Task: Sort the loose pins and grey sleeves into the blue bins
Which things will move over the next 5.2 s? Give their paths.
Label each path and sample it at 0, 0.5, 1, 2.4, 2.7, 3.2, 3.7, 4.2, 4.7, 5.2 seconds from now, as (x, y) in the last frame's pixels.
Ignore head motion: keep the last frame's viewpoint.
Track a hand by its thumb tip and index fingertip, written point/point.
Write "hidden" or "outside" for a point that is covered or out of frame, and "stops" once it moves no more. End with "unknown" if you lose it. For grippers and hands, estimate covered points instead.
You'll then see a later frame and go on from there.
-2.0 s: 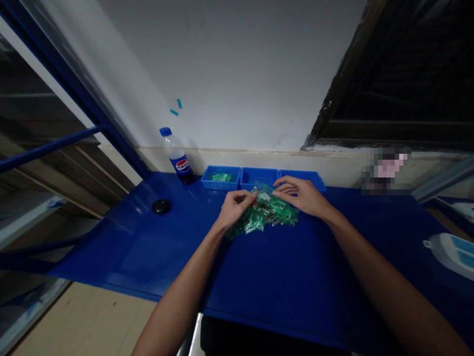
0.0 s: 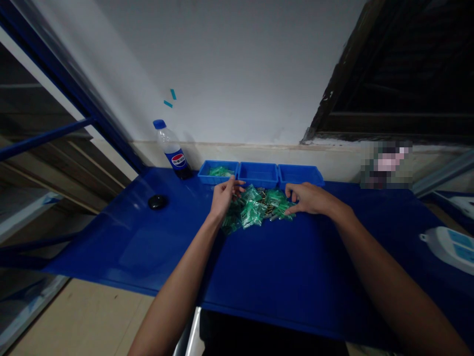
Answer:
small green plastic bag: (279, 203) (276, 198) (275, 199) (274, 194) (273, 199) (247, 175) (221, 171) (221, 171) (221, 171) hidden
small green plastic bag: hidden hidden hidden hidden hidden (275, 197) (275, 193) (275, 186) (266, 192) (220, 170)
left hand: (238, 174)/(245, 185) (255, 183)/(259, 195) (270, 200)/(267, 207) (258, 186)/(259, 188) (269, 199)/(260, 209) (242, 178)/(244, 186) (248, 183)/(251, 185) (265, 193)/(263, 188) (265, 196)/(258, 207) (242, 181)/(242, 183)
right hand: (287, 214)/(289, 200) (288, 198)/(286, 190) (276, 191)/(277, 184) (277, 190)/(281, 189) (273, 192)/(274, 188) (284, 194)/(292, 195) (278, 199)/(286, 195) (277, 182)/(281, 175) (274, 184)/(274, 178) (273, 185)/(274, 181)

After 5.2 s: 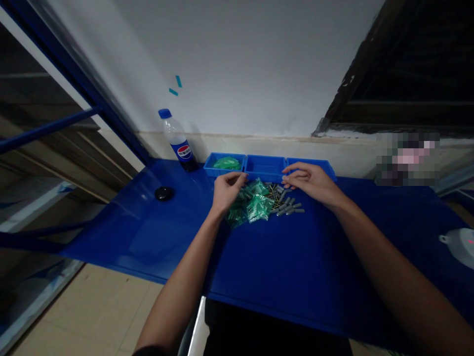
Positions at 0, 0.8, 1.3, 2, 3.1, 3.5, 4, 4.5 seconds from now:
small green plastic bag: (257, 189) (257, 185) (228, 163) (226, 163) hidden hidden hidden hidden
small green plastic bag: hidden hidden (256, 191) (258, 190) (226, 161) (225, 162) (225, 162) hidden
small green plastic bag: (258, 208) (258, 208) (258, 208) (258, 208) (258, 208) (262, 211) (263, 187) (240, 158)
left hand: (249, 174)/(249, 176) (256, 186)/(250, 186) (228, 157)/(224, 159) (255, 189)/(251, 186) (231, 159)/(237, 171) (249, 172)/(249, 181) (258, 190)/(257, 183) (237, 163)/(238, 174)
right hand: (282, 179)/(282, 175) (260, 183)/(264, 183) (262, 181)/(264, 181) (259, 191)/(262, 186) (262, 184)/(265, 180) (263, 213)/(263, 203) (264, 178)/(271, 178) (258, 181)/(265, 179)

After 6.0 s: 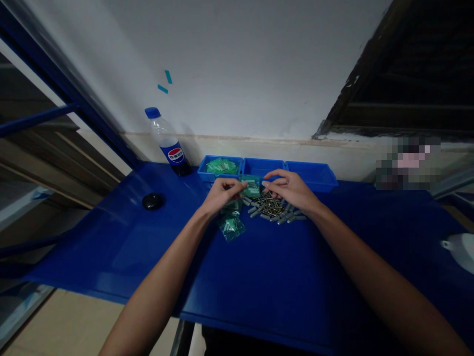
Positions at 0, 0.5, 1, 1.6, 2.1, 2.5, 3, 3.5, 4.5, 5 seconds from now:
small green plastic bag: (250, 186) (224, 166) (224, 166) (224, 166) hidden hidden hidden hidden hidden hidden
small green plastic bag: (232, 207) (234, 201) (240, 201) (254, 189) (226, 166) (223, 165) (223, 165) hidden hidden hidden
small green plastic bag: (232, 228) (232, 228) (232, 228) (232, 228) (232, 228) (233, 227) (245, 196) (238, 180) (222, 163) (222, 163)
grey sleeve: hidden hidden hidden hidden hidden hidden hidden (220, 201) (246, 199) (259, 198)
left hand: (250, 183)/(241, 196) (239, 200)/(240, 190) (239, 190)/(242, 185) (255, 195)/(251, 198) (235, 172)/(235, 184) (229, 226)/(231, 213) (247, 198)/(240, 189) (232, 179)/(228, 181) (222, 205)/(225, 203) (264, 201)/(261, 193)
right hand: (262, 184)/(264, 181) (263, 185)/(263, 187) (261, 187)/(262, 188) (258, 192)/(263, 194) (263, 179)/(264, 186) (254, 196)/(253, 197) (251, 202)/(251, 196) (244, 186)/(246, 181) (247, 183)/(244, 179) (272, 203)/(268, 193)

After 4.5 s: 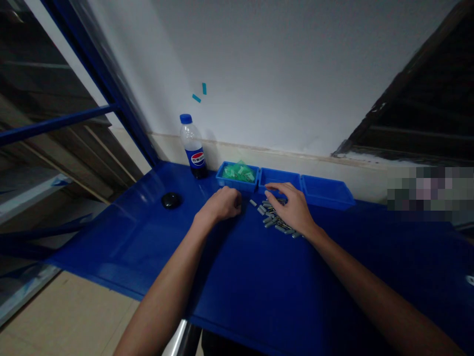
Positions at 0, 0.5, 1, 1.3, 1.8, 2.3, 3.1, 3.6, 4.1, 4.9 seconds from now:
grey sleeve: (265, 208) (281, 209) (286, 209) (293, 182) (287, 184) stops
grey sleeve: hidden hidden hidden hidden hidden (289, 205) (293, 192) (295, 183) stops
left hand: (237, 211)/(241, 210) (283, 212)/(279, 204) (283, 213)/(281, 205) (257, 209)/(262, 208) (262, 198)/(266, 199) (287, 212)/(279, 207) (265, 206)/(274, 203) (265, 213)/(269, 208) (259, 213)/(261, 211) (285, 217)/(283, 213)
right hand: (267, 193)/(263, 188) (290, 214)/(287, 204) (284, 213)/(282, 208) (291, 197)/(292, 183) (301, 206)/(300, 199) (292, 212)/(288, 207) (291, 209)/(293, 189) (301, 205)/(298, 197) (302, 205)/(299, 198) (286, 216)/(284, 211)

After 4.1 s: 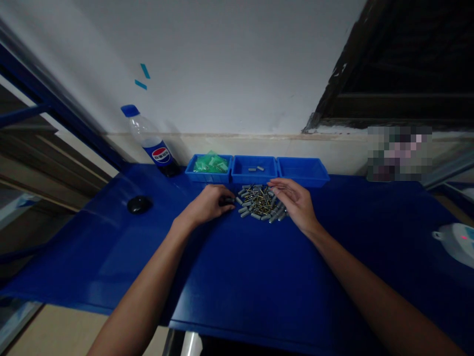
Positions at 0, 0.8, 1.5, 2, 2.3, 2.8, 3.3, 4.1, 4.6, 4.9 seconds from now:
grey sleeve: hidden (253, 201) (265, 169) (265, 169) (265, 169) hidden hidden hidden hidden hidden
grey sleeve: hidden hidden hidden (253, 194) (257, 200) (258, 168) hidden hidden hidden hidden
left hand: (234, 204)/(237, 201) (255, 204)/(254, 201) (238, 197)/(240, 196) (257, 199)/(250, 193) (260, 205)/(256, 195) (242, 198)/(246, 196) (238, 204)/(243, 198) (254, 195)/(253, 191) (242, 201)/(244, 198) (246, 193)/(246, 189)
right hand: (273, 190)/(270, 183) (257, 204)/(256, 198) (271, 190)/(272, 175) (259, 202)/(257, 192) (258, 204)/(257, 198) (264, 194)/(265, 173) (264, 196)/(264, 182) (259, 200)/(258, 195) (264, 195)/(262, 182) (264, 195)/(262, 187)

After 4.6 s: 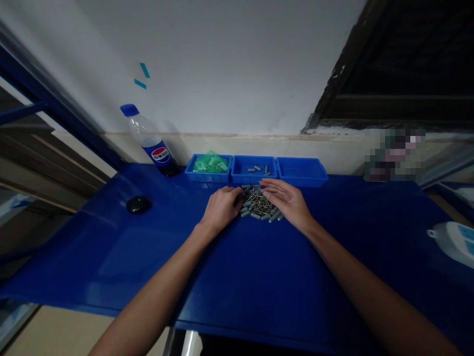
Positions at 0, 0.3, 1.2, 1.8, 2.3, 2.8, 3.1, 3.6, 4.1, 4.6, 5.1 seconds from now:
grey sleeve: hidden (246, 188) (266, 168) hidden hidden hidden hidden hidden hidden hidden hidden
grey sleeve: hidden hidden hidden (251, 191) (262, 174) hidden hidden hidden hidden hidden hidden
grey sleeve: hidden hidden hidden hidden hidden hidden (244, 192) (258, 195) hidden hidden hidden
grey sleeve: hidden hidden hidden hidden hidden hidden hidden hidden (248, 194) (255, 200) (267, 169)
left hand: (241, 200)/(244, 197) (246, 192)/(246, 188) (240, 197)/(253, 190) (250, 190)/(249, 180) (249, 199)/(248, 197) (241, 205)/(249, 199) (246, 192)/(248, 184) (253, 197)/(254, 187) (248, 198)/(251, 192) (255, 196)/(251, 189) (242, 210)/(245, 203)
right hand: (264, 194)/(262, 181) (264, 194)/(262, 186) (263, 196)/(263, 171) (264, 195)/(262, 186) (264, 195)/(263, 176) (265, 194)/(266, 175) (264, 195)/(263, 182) (260, 199)/(261, 192) (265, 193)/(264, 179) (257, 204)/(254, 196) (268, 192)/(269, 168)

